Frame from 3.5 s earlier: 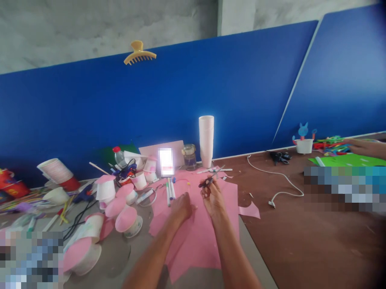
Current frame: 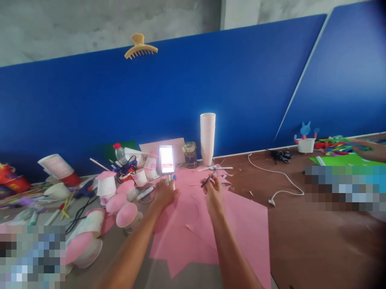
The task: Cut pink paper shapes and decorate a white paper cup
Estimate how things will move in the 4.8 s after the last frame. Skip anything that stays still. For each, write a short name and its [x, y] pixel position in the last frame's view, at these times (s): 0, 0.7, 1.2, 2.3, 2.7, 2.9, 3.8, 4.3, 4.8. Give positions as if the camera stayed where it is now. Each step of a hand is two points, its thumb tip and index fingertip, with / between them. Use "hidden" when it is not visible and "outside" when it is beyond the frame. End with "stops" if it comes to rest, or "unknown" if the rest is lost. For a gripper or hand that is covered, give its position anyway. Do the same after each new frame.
black-handled scissors: [208, 179] [206, 180] [217, 180] [206, 180] [187, 187] [194, 186] [189, 191] [187, 194] [167, 211]
large pink paper sheet: [238, 225] [238, 225] [238, 226] [193, 194] [170, 197] [168, 197] [156, 196] [150, 196] [147, 194]
bunch of white markers: [169, 181] [158, 189] stops
left hand: [176, 189]/[172, 180] [185, 194]/[184, 191] [208, 201]/[201, 193] [185, 190]/[182, 193] [160, 195]/[156, 191] [154, 197]/[147, 191] unknown
right hand: [205, 179]/[209, 175] [204, 180]/[207, 176] [216, 179]/[222, 175] [204, 182]/[206, 176] [183, 191]/[188, 184] [187, 188]/[196, 182] unknown

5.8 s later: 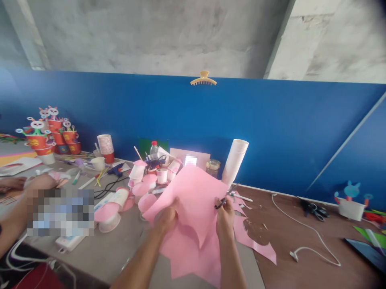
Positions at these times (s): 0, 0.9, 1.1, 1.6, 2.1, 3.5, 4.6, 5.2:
black-handled scissors: [222, 201] [215, 203] [218, 205] [222, 202] [210, 205] [205, 206] [200, 203] [202, 204]
large pink paper sheet: [194, 199] [192, 205] [195, 215] [200, 219] [198, 233] [193, 234] stops
metal ring: [161, 192] [161, 192] [161, 192] [161, 192] [161, 192] [160, 198] [191, 196] [195, 213]
right hand: [216, 197]/[219, 196] [210, 201]/[213, 199] [215, 208]/[215, 204] [221, 206]/[225, 202] [210, 210]/[215, 202] [207, 210]/[210, 205] [201, 199]/[203, 196] [205, 209]/[201, 203]

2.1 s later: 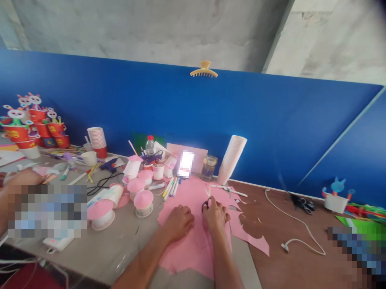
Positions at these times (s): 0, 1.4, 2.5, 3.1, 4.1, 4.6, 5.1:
black-handled scissors: [207, 201] [203, 202] [199, 200] [200, 200] [202, 201] [206, 200] [206, 200]
metal ring: [157, 188] [157, 194] [188, 192] [193, 208] [191, 211] [206, 195] [217, 201]
left hand: [194, 223]/[193, 225] [159, 201]/[163, 198] [185, 203]/[191, 202] [168, 201]/[169, 193] [171, 202]/[170, 201] [191, 215]/[194, 209] [197, 238]/[201, 224]
right hand: [208, 205]/[212, 198] [205, 205]/[208, 201] [200, 195]/[201, 192] [202, 204]/[198, 198] [203, 209]/[200, 209] [214, 199]/[212, 196] [225, 200]/[223, 198]

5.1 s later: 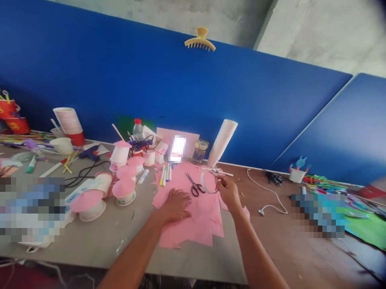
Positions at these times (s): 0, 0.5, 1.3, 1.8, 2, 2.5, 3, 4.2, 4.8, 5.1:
metal ring: [210, 181] [197, 201] [200, 210] [202, 200] [203, 198] [201, 206] [202, 205] [204, 206] [207, 204] [207, 204]
left hand: [191, 215]/[194, 203] [185, 206]/[192, 201] stops
right hand: [216, 180]/[214, 178] [205, 197]/[202, 195] [211, 206]/[204, 202] [212, 199]/[207, 191] [213, 199]/[207, 191] [211, 204]/[205, 197] [211, 196]/[209, 189] [203, 215]/[198, 196] [218, 198]/[215, 187] [215, 205]/[213, 191]

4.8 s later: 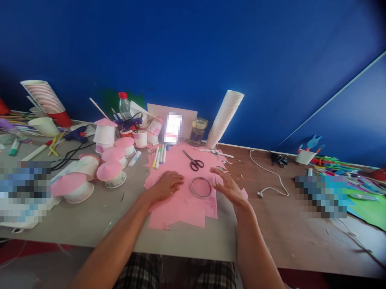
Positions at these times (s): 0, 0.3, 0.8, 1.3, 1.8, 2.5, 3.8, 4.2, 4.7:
left hand: [178, 187]/[185, 184] [179, 187]/[185, 184] [180, 187]/[184, 184] [180, 187]/[185, 184] [179, 186]/[184, 184] [178, 186]/[184, 183] [179, 185]/[184, 183] [181, 185]/[184, 182] [204, 197]/[200, 173]
right hand: [213, 182]/[211, 170] [210, 189]/[208, 174] [205, 195]/[199, 177] [205, 196]/[197, 180] [205, 191]/[201, 176] [205, 188]/[203, 173] [223, 169]/[216, 169] [216, 173]/[210, 169] [216, 172]/[210, 170]

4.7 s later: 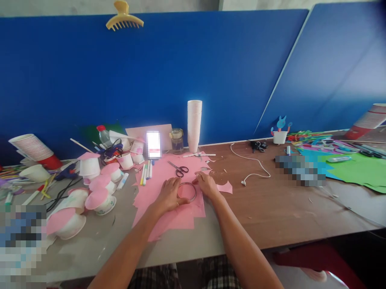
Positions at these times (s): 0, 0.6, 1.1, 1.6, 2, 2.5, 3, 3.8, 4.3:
right hand: [198, 174]/[193, 174] [198, 174]/[194, 175] [199, 175]/[194, 175] [199, 174]/[194, 175] [222, 166]/[216, 165] [183, 195]/[182, 181] [198, 179]/[192, 174] [199, 179]/[193, 176] [207, 170]/[202, 168]

